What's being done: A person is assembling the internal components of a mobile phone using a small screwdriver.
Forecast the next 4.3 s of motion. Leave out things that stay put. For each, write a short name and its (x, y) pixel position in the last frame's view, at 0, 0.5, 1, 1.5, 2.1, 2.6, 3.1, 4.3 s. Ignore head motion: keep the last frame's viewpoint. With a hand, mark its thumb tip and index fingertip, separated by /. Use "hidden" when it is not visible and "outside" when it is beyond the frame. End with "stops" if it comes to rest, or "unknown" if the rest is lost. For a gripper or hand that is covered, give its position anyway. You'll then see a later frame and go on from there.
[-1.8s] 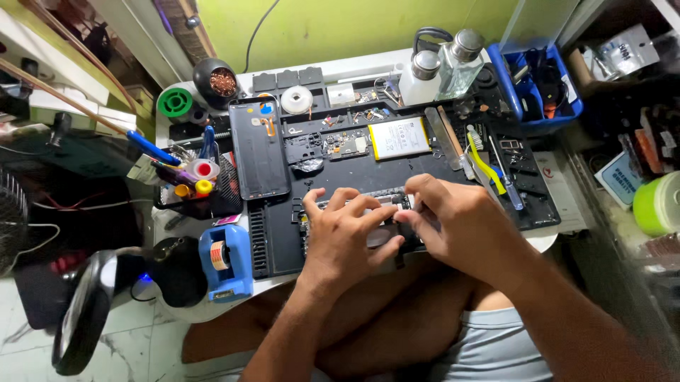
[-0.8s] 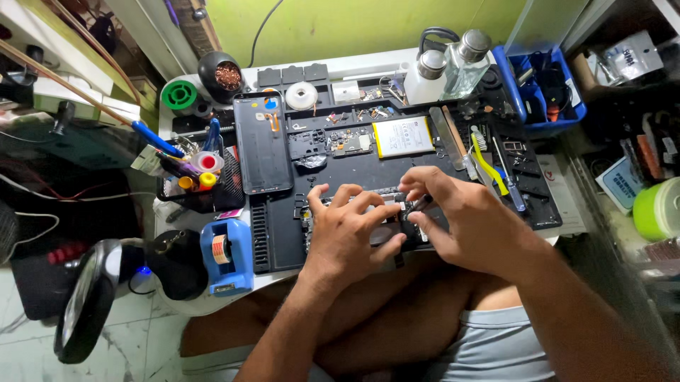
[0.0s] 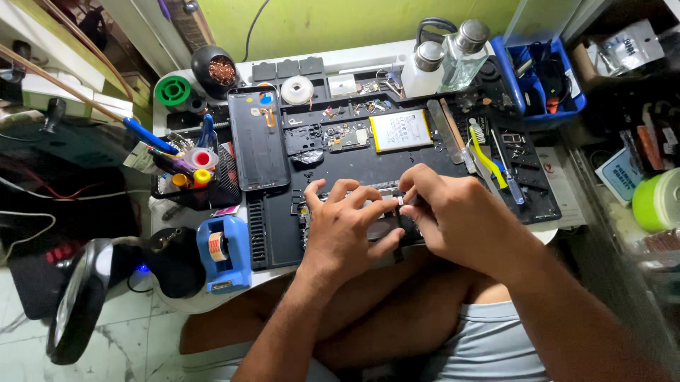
small silver and black precision screwdriver: (429, 187) (460, 165) (455, 153) (459, 161) (445, 180) (444, 185) stops
left hand: (398, 231)/(394, 209) (398, 231)/(393, 207) (401, 229)/(397, 206) (399, 211)/(390, 191) (394, 203)/(391, 202) (393, 205)/(392, 201) (394, 208)/(393, 205) (395, 209)/(396, 206)
right hand: (411, 209)/(400, 187) (446, 160)/(482, 121) (443, 148)/(472, 118) (443, 156)/(471, 126) (426, 180)/(453, 143) (426, 186)/(451, 149) (424, 190)/(447, 152) (421, 190)/(443, 150)

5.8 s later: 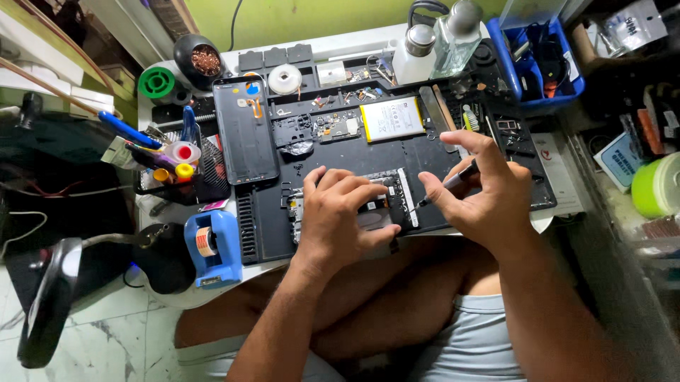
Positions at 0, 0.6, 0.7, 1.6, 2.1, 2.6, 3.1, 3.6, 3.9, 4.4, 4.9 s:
small silver and black precision screwdriver: (445, 186) (440, 187) (440, 187) (440, 186) (435, 195) (441, 186) (437, 190) (440, 190) (439, 192) (428, 202) (428, 207)
left hand: (396, 227)/(384, 193) (394, 225)/(382, 199) (395, 225)/(382, 200) (395, 224)/(383, 199) (389, 219)/(388, 218) (388, 213)/(387, 212) (390, 216)/(386, 214) (393, 233)/(385, 205) (390, 229)/(384, 206) stops
right hand: (424, 174)/(447, 136) (413, 179)/(430, 143) (412, 180)/(430, 144) (413, 182)/(429, 144) (409, 188)/(431, 155) (418, 178)/(449, 136) (414, 189)/(438, 148) (420, 191)/(429, 148) (418, 195)/(421, 154) (409, 204)/(401, 168) (416, 212)/(404, 189)

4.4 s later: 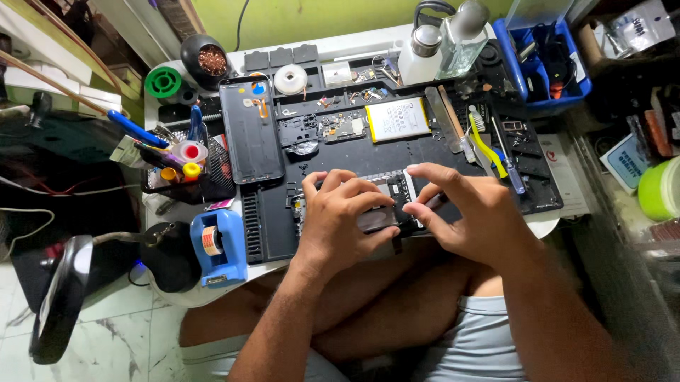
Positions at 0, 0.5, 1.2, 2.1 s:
right hand: (415, 205)/(407, 169) (421, 213)/(410, 190) (415, 220)/(403, 198) (408, 216)/(402, 184)

